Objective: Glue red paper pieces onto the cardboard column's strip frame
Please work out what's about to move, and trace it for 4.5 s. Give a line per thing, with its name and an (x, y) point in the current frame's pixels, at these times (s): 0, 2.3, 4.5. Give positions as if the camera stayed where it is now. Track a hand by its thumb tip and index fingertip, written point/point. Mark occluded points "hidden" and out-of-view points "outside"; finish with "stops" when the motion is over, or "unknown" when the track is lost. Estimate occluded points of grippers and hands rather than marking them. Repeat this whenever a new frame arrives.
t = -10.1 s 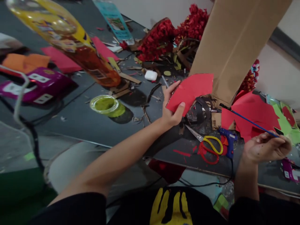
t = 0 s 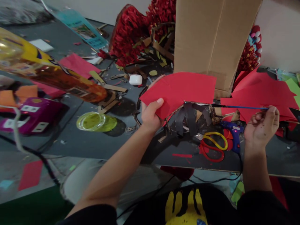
red-covered cardboard piece with black strip frame: (182, 92) (176, 89) hidden
thin blue paintbrush: (246, 108) (242, 116) (255, 105)
left hand: (162, 98)/(164, 92) (158, 100)/(158, 87) unknown
right hand: (275, 107)/(269, 110) (291, 117)/(278, 121) (288, 112)/(280, 113)

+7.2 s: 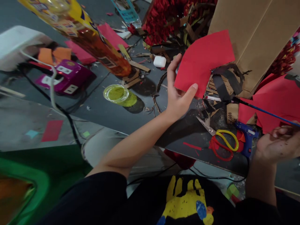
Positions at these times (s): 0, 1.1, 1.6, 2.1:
red-covered cardboard piece with black strip frame: (207, 63) (220, 66) (217, 70) (215, 68)
thin blue paintbrush: (267, 113) (274, 120) (251, 124) (230, 127)
left hand: (196, 87)/(179, 56) (200, 91)/(194, 79) (199, 91)/(198, 81) (198, 90)/(197, 79)

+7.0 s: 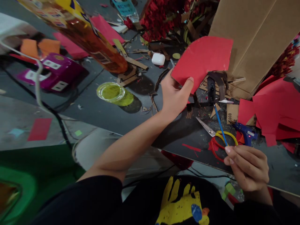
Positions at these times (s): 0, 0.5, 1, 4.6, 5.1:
red-covered cardboard piece with black strip frame: (204, 63) (210, 61) (218, 69) (220, 77) (221, 81)
thin blue paintbrush: (221, 128) (233, 135) hidden hidden hidden
left hand: (193, 75)/(189, 75) (196, 80)/(190, 74) (200, 90)/(196, 79) (201, 95)/(203, 82) (202, 95)/(202, 83)
right hand: (225, 155)/(229, 167) (243, 165)/(245, 181) unknown

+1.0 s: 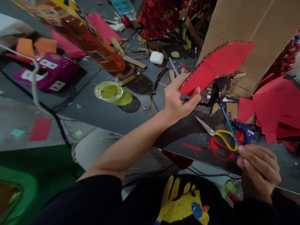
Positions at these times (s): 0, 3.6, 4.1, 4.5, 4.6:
red-covered cardboard piece with black strip frame: (217, 67) (219, 75) (220, 80) stops
left hand: (199, 89)/(195, 78) (200, 94)/(202, 80) stops

